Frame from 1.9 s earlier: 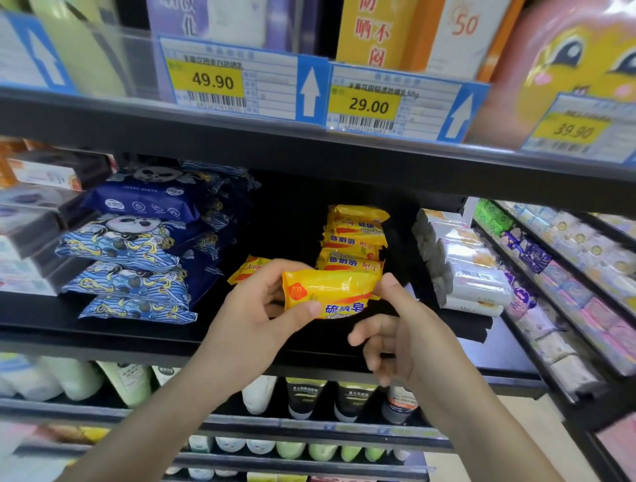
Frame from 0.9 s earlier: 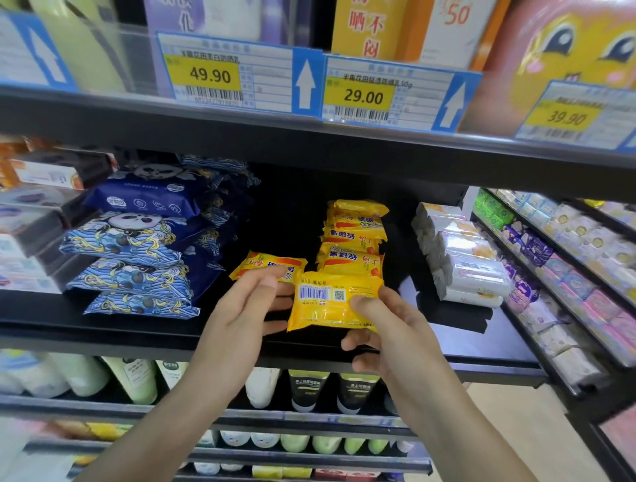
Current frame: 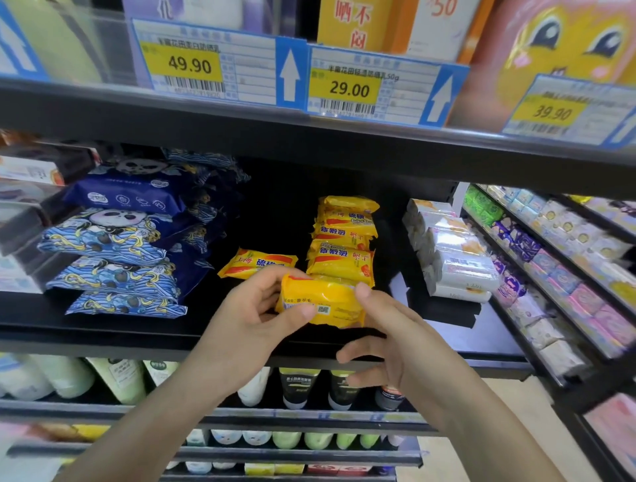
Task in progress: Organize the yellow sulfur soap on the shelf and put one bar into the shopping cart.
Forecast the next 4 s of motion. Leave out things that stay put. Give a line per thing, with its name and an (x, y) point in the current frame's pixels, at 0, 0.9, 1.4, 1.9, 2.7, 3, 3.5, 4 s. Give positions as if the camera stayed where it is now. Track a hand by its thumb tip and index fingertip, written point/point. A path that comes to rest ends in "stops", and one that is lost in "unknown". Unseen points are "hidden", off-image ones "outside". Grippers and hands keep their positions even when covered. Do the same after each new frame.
yellow sulfur soap bar: (322, 301) (326, 314) (299, 305) (263, 226) (264, 242) stops
yellow sulfur soap bar: (341, 261) (341, 261) (341, 261) (341, 261) (331, 255) (339, 266) (332, 286) (314, 297)
left hand: (312, 311)/(311, 285) (301, 296)/(307, 292) (283, 299)/(285, 282) (270, 321)/(275, 295) (274, 315)/(282, 300) (282, 313)/(289, 299) (286, 270)/(291, 279) (309, 300)/(313, 290)
right hand: (348, 288)/(332, 296) (340, 329)/(338, 286) (289, 334)/(285, 277) (259, 236)/(254, 207) (315, 261)/(316, 235) (343, 286)/(342, 249) (349, 306)/(343, 273) (333, 331)/(354, 268)

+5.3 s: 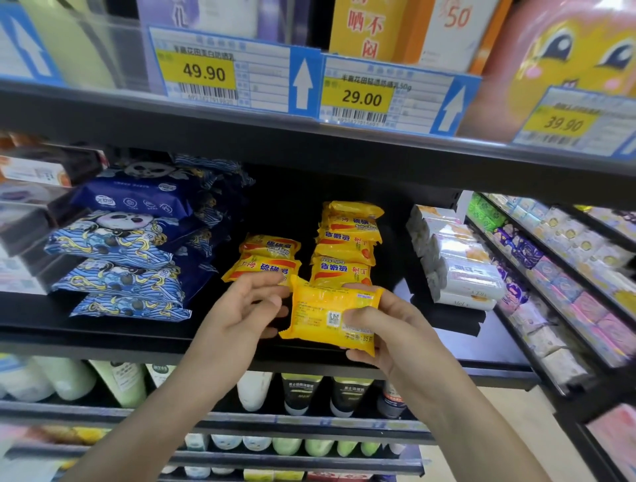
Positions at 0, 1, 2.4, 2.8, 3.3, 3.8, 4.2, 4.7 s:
yellow sulfur soap bar: (332, 315) (319, 330) (258, 252) stops
yellow sulfur soap bar: (341, 272) (341, 272) hidden (337, 272) (342, 290) (326, 302) (319, 303) (329, 312)
left hand: (272, 299)/(285, 278) (308, 308)/(318, 314) (273, 330)/(278, 306) (291, 322)/(292, 300) (292, 316)/(292, 303) (317, 300)/(316, 295) (309, 310)/(312, 297) (309, 329)/(315, 301)
right hand: (344, 317)/(338, 291) (332, 351)/(327, 319) (260, 257)/(259, 233) (339, 291)/(341, 253) (350, 311)/(350, 276) (338, 325)/(339, 269) (344, 326)/(365, 264) (364, 273)/(330, 309)

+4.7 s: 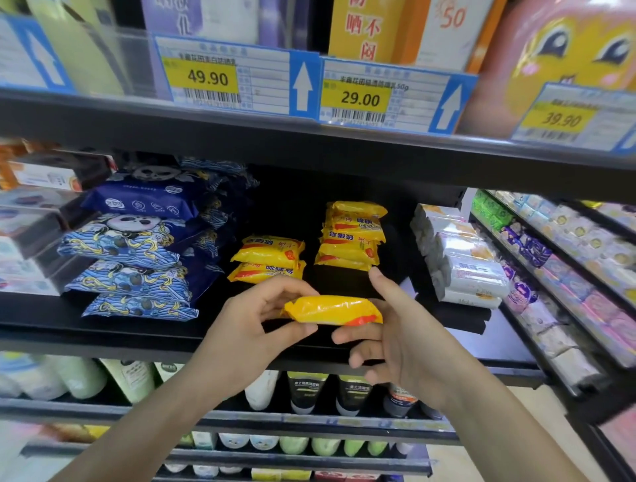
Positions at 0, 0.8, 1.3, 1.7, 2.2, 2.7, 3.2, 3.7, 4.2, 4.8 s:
yellow sulfur soap bar: (333, 310) (336, 316) (342, 308) (326, 320) (308, 300) (280, 214) (273, 230) (277, 232) stops
yellow sulfur soap bar: (358, 210) (358, 210) (358, 210) (358, 210) (358, 210) (358, 210) (358, 210) (358, 210) (356, 210) (354, 246)
left hand: (313, 327)/(319, 300) (270, 314)/(288, 285) (294, 278)/(306, 323) (317, 304)/(319, 319) (295, 288)/(298, 288) (288, 326)/(289, 291) (284, 328)/(285, 291) (288, 325)/(290, 290) (305, 323)/(305, 298) (298, 293)/(307, 297)
right hand: (367, 271)/(334, 308) (349, 311)/(346, 309) (352, 323)/(350, 295) (342, 340)/(333, 315) (306, 322)/(301, 286) (280, 226)/(271, 201) (269, 230)/(264, 221) (338, 244)/(337, 228) (365, 233)/(356, 220) (381, 260)/(371, 246)

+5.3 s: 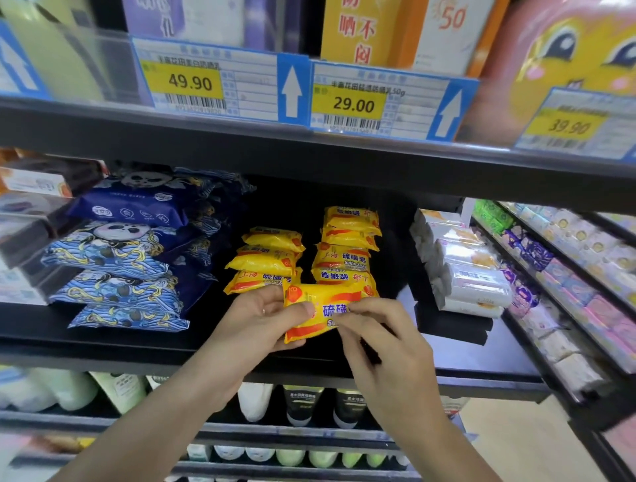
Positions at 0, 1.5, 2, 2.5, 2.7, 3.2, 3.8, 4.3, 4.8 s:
yellow sulfur soap bar: (326, 309) (325, 328) (319, 337) (311, 342) (311, 327) (296, 298) (269, 224) (265, 239) (269, 239)
left hand: (311, 308)/(313, 299) (257, 307)/(276, 292) (301, 296)/(318, 335) (302, 333)/(309, 321) (297, 328)/(302, 305) (256, 294)/(267, 288) (267, 337)/(272, 314) stops
right hand: (346, 328)/(340, 314) (340, 332)/(333, 311) (340, 355)/(330, 325) (320, 380)/(324, 335) (305, 369)/(307, 316) (294, 320)/(278, 281) (268, 238)/(256, 211) (263, 244)/(258, 221) (347, 310)/(344, 275)

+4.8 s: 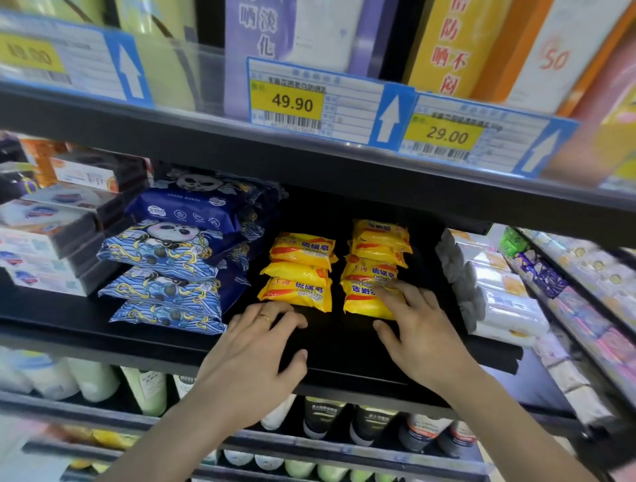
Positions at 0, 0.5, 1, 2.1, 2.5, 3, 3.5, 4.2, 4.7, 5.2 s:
yellow sulfur soap bar: (374, 299) (379, 331) (374, 349) (371, 352) (378, 341) (386, 340) (351, 354) (284, 321) (298, 322) (298, 322)
yellow sulfur soap bar: (370, 271) (370, 271) (370, 271) (370, 271) (370, 271) (370, 271) (370, 271) (370, 271) (370, 274) (367, 291)
left hand: (303, 351)/(306, 326) (316, 336)/(316, 330) (371, 340)/(366, 328) (359, 369)/(376, 333) (295, 344)/(336, 298) (336, 306)/(342, 346) (335, 343)/(336, 331) (282, 355)/(289, 311) (307, 347)/(317, 322) (320, 336)/(324, 323)
right hand: (377, 326)/(374, 290) (386, 350)/(384, 321) (383, 372)/(388, 327) (383, 339)/(372, 330) (392, 347)/(388, 327) (396, 365)/(404, 338) (351, 394)/(355, 347) (292, 332)/(277, 305) (368, 300)/(364, 281) (378, 307)/(376, 283)

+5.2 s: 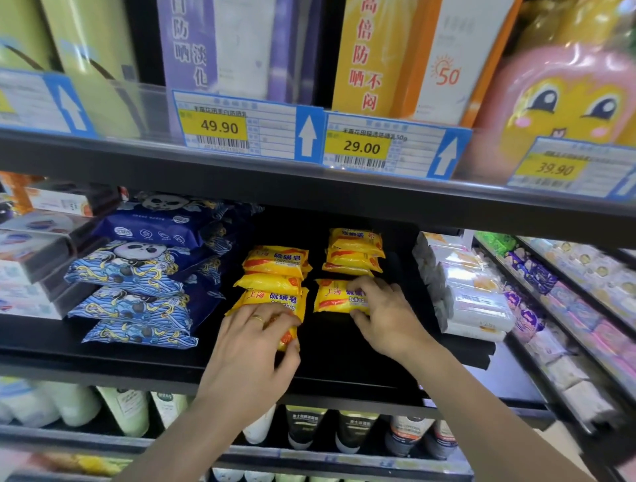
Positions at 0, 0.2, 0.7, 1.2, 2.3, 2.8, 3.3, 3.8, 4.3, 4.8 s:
yellow sulfur soap bar: (343, 297) (342, 312) (347, 323) (326, 337) (330, 356) (345, 354) (329, 351) (298, 352) (254, 310) (263, 304)
left hand: (291, 343)/(296, 331) (293, 341)/(298, 328) (317, 313)/(311, 303) (322, 343)/(322, 335) (299, 367)/(317, 307) (280, 335)/(297, 312) (307, 320)/(320, 337) (280, 335)/(274, 319) (238, 394)/(243, 375) (286, 359)/(295, 326)
right hand: (352, 312)/(350, 289) (353, 325)/(351, 298) (361, 345)/(364, 303) (340, 369)/(368, 296) (343, 350)/(332, 342) (354, 360)/(350, 334) (346, 370)/(338, 343) (302, 375)/(294, 335) (262, 325)/(258, 299) (342, 287)/(340, 274)

